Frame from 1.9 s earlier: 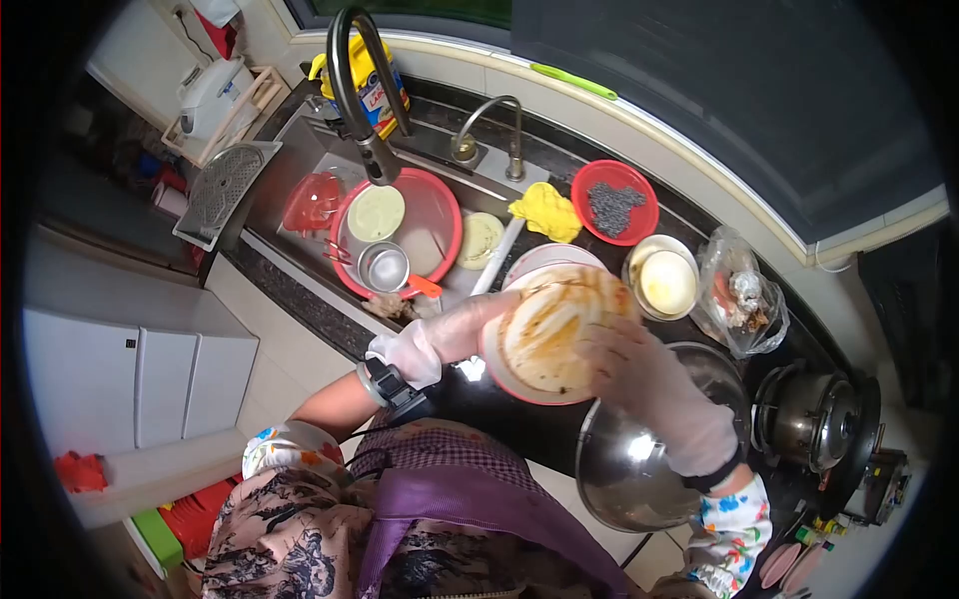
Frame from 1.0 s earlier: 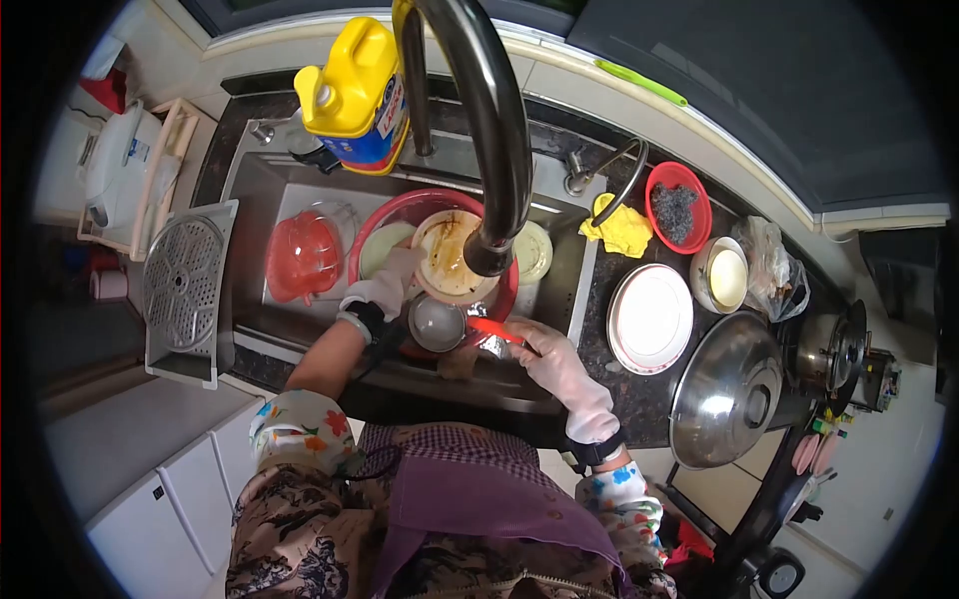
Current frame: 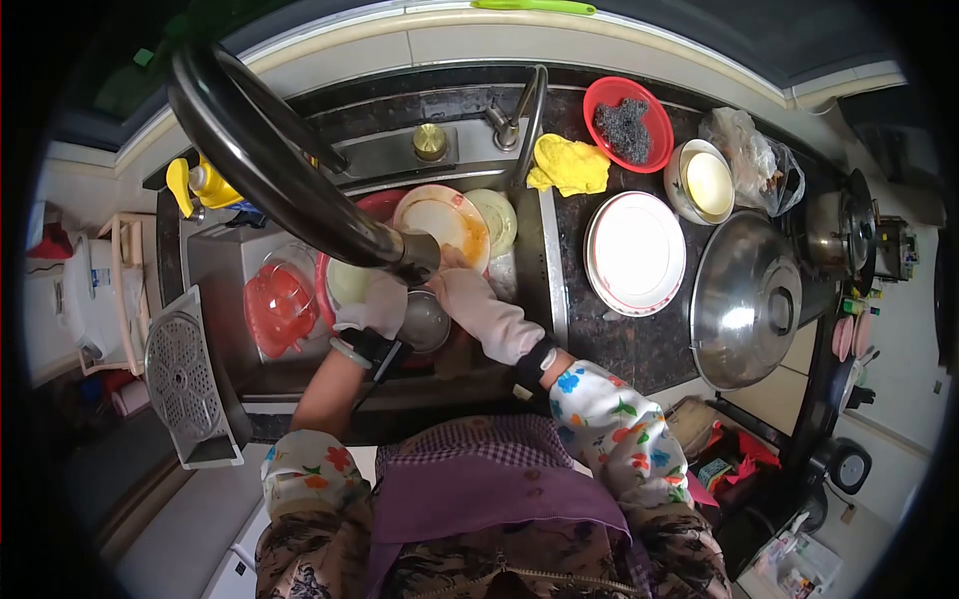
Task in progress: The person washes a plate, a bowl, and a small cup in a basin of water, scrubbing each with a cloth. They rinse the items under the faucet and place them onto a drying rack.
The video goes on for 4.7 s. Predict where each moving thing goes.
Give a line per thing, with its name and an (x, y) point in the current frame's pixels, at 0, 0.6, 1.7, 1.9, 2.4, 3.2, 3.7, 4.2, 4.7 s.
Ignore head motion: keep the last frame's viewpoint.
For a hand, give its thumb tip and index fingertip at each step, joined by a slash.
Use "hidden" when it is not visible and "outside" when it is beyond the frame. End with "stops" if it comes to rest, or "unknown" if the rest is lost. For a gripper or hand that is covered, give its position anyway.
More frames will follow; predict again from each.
white plate with red rim pattern: (444, 229) (455, 238) (439, 237) (455, 242) (468, 255) (460, 240) (425, 264) (417, 268) (438, 267)
left hand: (409, 269)/(411, 253) (436, 247)/(442, 223) (361, 304)/(355, 302) (383, 303)/(379, 302) (403, 308)/(403, 303) unknown
right hand: (427, 279)/(435, 253) (451, 237)/(462, 210) (438, 308)/(439, 284) (413, 307)/(408, 284) (423, 296)/(411, 276) (439, 304)/(421, 284) (449, 314)/(435, 294) (439, 311)/(431, 302) (435, 250)/(437, 219)

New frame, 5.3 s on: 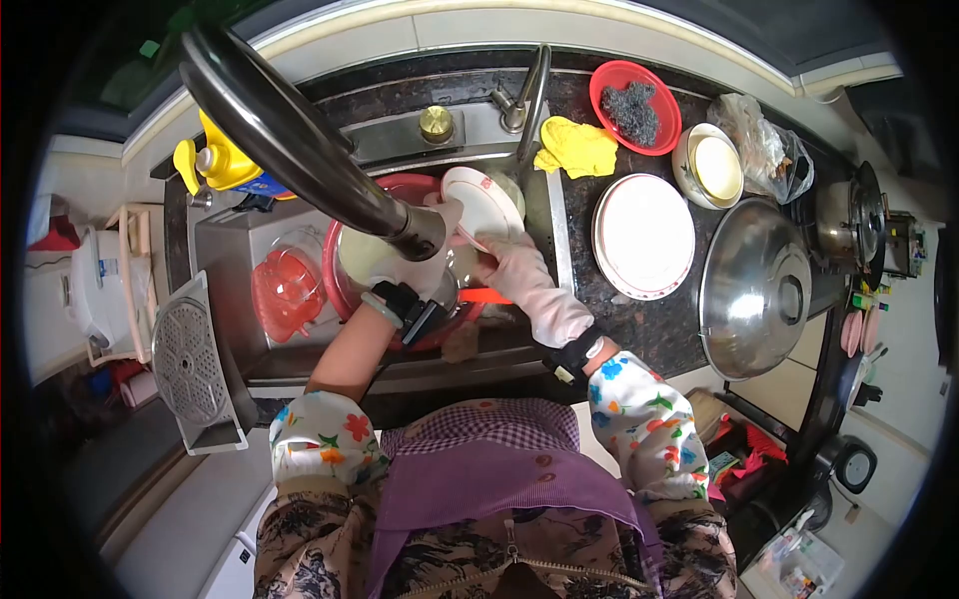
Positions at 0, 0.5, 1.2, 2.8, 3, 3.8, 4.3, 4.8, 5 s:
pale green shallow bowl: (367, 255) (367, 255) (367, 255) (345, 283) (335, 282) (317, 282) (310, 266) (331, 276) (331, 277)
beige dishcloth: (460, 343) (460, 343) (443, 347) (393, 263) (393, 275) (393, 233) (409, 260) (372, 264) (368, 261)
left hand: (462, 214)/(460, 205) (396, 250)/(401, 250) (381, 257)/(388, 256) (354, 262)/(370, 252) (348, 261)/(361, 252) (339, 251)/(350, 247) (324, 253)/(332, 248) (342, 267)/(360, 251) (336, 258)/(364, 242)
right hand: (475, 257)/(480, 241) (479, 245)/(481, 232) (435, 357)/(442, 340) (364, 282)/(360, 256) (379, 271)/(388, 253) (378, 249)/(374, 238) (410, 250)/(402, 243) (365, 287)/(366, 248) (360, 265)/(359, 240)

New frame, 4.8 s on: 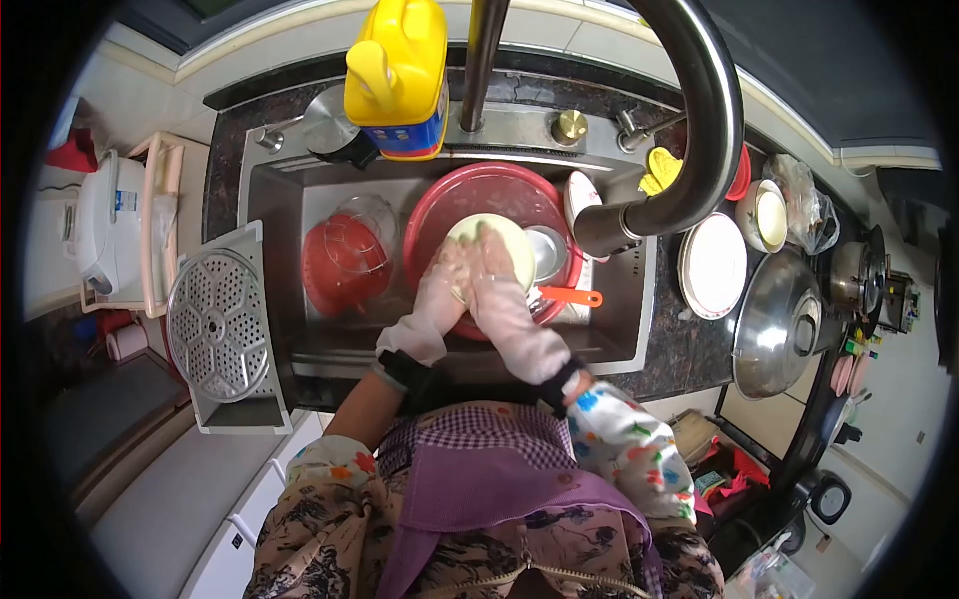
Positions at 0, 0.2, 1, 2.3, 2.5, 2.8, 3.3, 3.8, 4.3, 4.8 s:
pale green shallow bowl: (491, 253) (502, 256) (468, 265) (481, 247) (483, 262) (473, 226) (491, 237) (642, 281) (718, 264) (718, 264)
small stainless steel bowl: (545, 252) (545, 252) (545, 252) (545, 252) (545, 252) (545, 252) (545, 252) (545, 252) (545, 252) (513, 229)
beige dishcloth: (472, 247) (466, 243) (470, 292) (470, 262) (505, 215) (573, 256) (562, 278) (573, 297) (585, 319) (572, 299)
left hand: (447, 245)/(463, 232) (447, 235)/(474, 224) (439, 245)/(461, 249) (452, 233)/(469, 229) (467, 245)/(471, 235) (489, 249)/(496, 225) (489, 241)/(493, 233) (639, 316)/(663, 307) (624, 306)/(636, 280) (532, 265)/(518, 251)
right hand: (472, 270)/(477, 230) (469, 247)/(467, 220) (487, 307)/(475, 291) (478, 269)/(477, 240) (504, 226)/(496, 203) (570, 264)/(561, 255) (562, 297)/(563, 281) (554, 320)/(546, 311) (584, 320)/(578, 316) (571, 302)/(566, 291)

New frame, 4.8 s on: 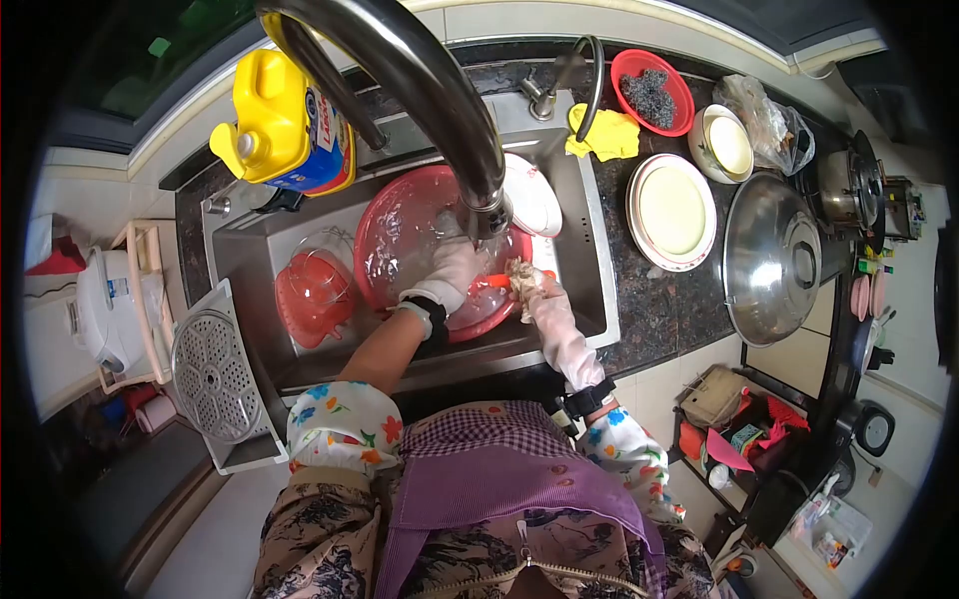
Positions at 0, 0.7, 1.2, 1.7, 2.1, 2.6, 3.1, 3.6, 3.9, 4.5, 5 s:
small stainless steel bowl: (456, 228) (456, 271) (440, 276) (413, 273) (425, 261) (425, 248) (435, 262) (446, 292) (456, 299) (441, 262) (449, 265)
beige dishcloth: (523, 283) (451, 222) (430, 228) (398, 232) (398, 216) (469, 237) (420, 274) (426, 242) (415, 274) (458, 223) (464, 233)
dark gooseneck faucet spout: (439, 90) (439, 90) (439, 90) (545, 40) (561, 18) stops
left hand: (483, 258)/(468, 247) (455, 281)/(464, 265) (435, 277)/(441, 264) (402, 273)/(412, 261) (427, 269)/(425, 249) (377, 251)/(393, 249) (405, 249)/(436, 252) (432, 290)/(445, 286) (435, 297)/(448, 299) (426, 275)/(423, 259) (427, 286)/(412, 253)
right hand: (522, 287)/(516, 277) (449, 224)/(444, 226) (428, 240)/(426, 230) (497, 224)/(492, 226) (400, 229)/(395, 220) (463, 227)/(454, 229) (419, 285)/(412, 277) (453, 282)/(443, 261) (429, 274)/(417, 253) (459, 242)/(467, 224) (463, 249)/(467, 239)

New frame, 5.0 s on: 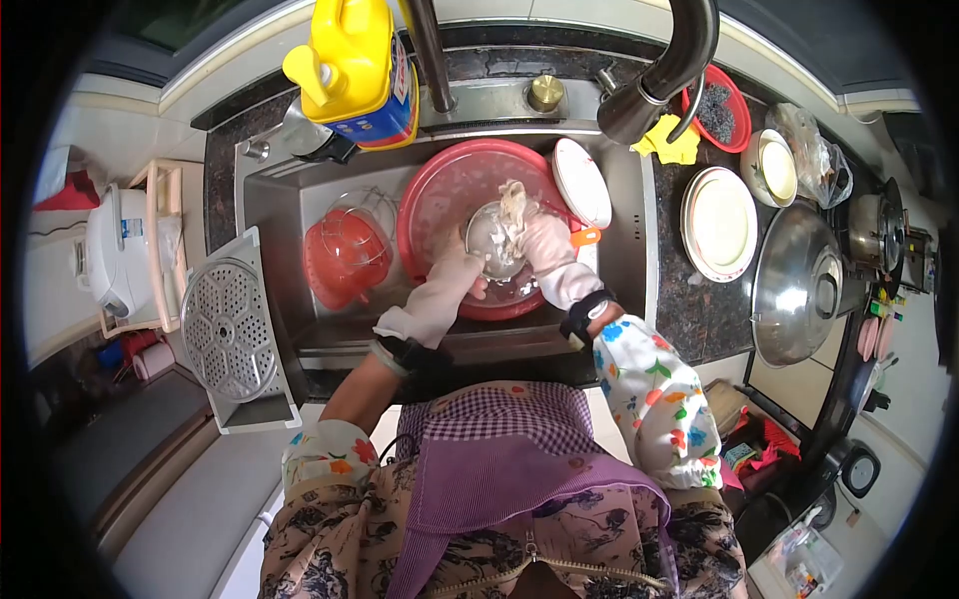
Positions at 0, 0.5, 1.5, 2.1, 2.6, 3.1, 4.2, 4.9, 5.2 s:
small stainless steel bowl: (496, 241) (502, 241) (507, 260) (513, 246) (501, 252) (505, 198) (523, 227) (727, 216) (730, 213)
beige dishcloth: (512, 211) (520, 224) (499, 215) (486, 245) (495, 278) (555, 270) (588, 277) (577, 312) (611, 286)
left hand: (476, 259)/(462, 224) (474, 255)/(459, 217) (485, 268)/(479, 247) (499, 273)/(507, 257) (495, 262)/(503, 260) (490, 213)/(480, 179) (505, 265)/(524, 267) (716, 218)/(699, 236) (681, 218)/(665, 237)
right hand: (510, 227)/(514, 218) (504, 231)/(501, 243) (520, 222)/(521, 221) (485, 269)/(478, 253) (487, 284)/(483, 270) (553, 271)/(558, 264) (597, 256)/(581, 247) (585, 281)/(575, 277) (642, 261)/(618, 252)

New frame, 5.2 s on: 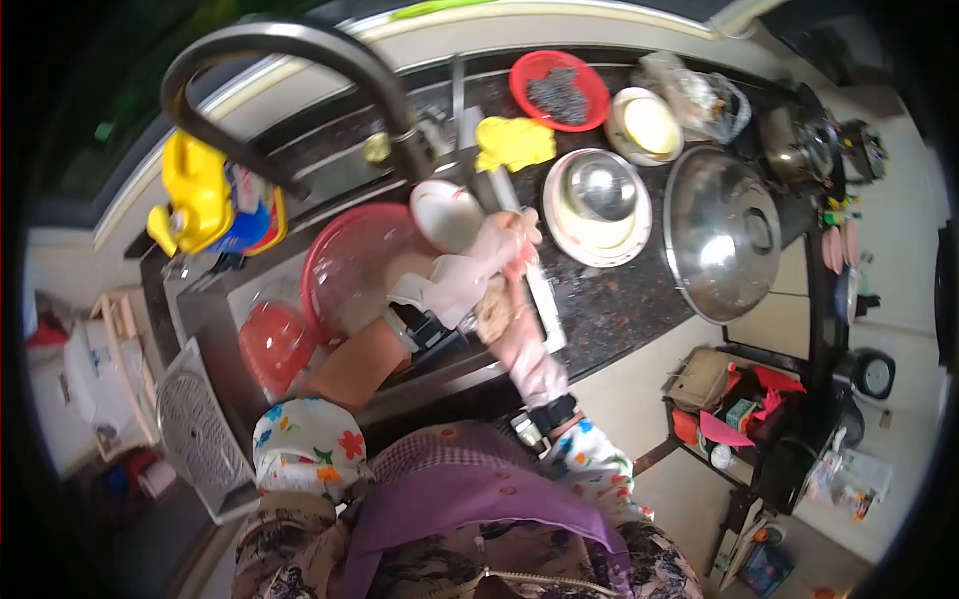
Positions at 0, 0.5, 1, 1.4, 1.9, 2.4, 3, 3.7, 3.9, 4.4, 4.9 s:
beige dishcloth: (493, 310) (461, 316) (504, 319) (517, 317) (503, 320) (576, 302) (593, 295) stops
large white ceramic bowl: (625, 132) (625, 132) (625, 132) (626, 129) (669, 137) (423, 287) (348, 293) (353, 252) (369, 259) (371, 280) (392, 287)
small white bowl with blue pattern: (650, 123) (650, 123) (650, 123) (646, 128) (693, 133) (448, 271) (365, 282) (377, 263) (392, 267) (397, 278) (433, 310)
left hand: (535, 220)/(531, 244) (464, 240)/(467, 230) (633, 113)/(624, 126) (612, 141)/(610, 145) (655, 137)/(645, 139) (413, 301)/(416, 292) (353, 321)/(346, 306) (358, 288)/(322, 269) (366, 290)/(346, 277) (373, 310)/(371, 295) (366, 308)/(363, 295)
right hand: (516, 275)/(489, 275) (464, 300)/(454, 300) (513, 299)/(493, 298) (523, 293)/(504, 295) (514, 297)/(497, 302) (583, 286)/(580, 281) (376, 317)/(365, 302) (376, 295)/(366, 275) (388, 283)/(386, 279) (391, 312)/(398, 305) (440, 306)/(438, 303)

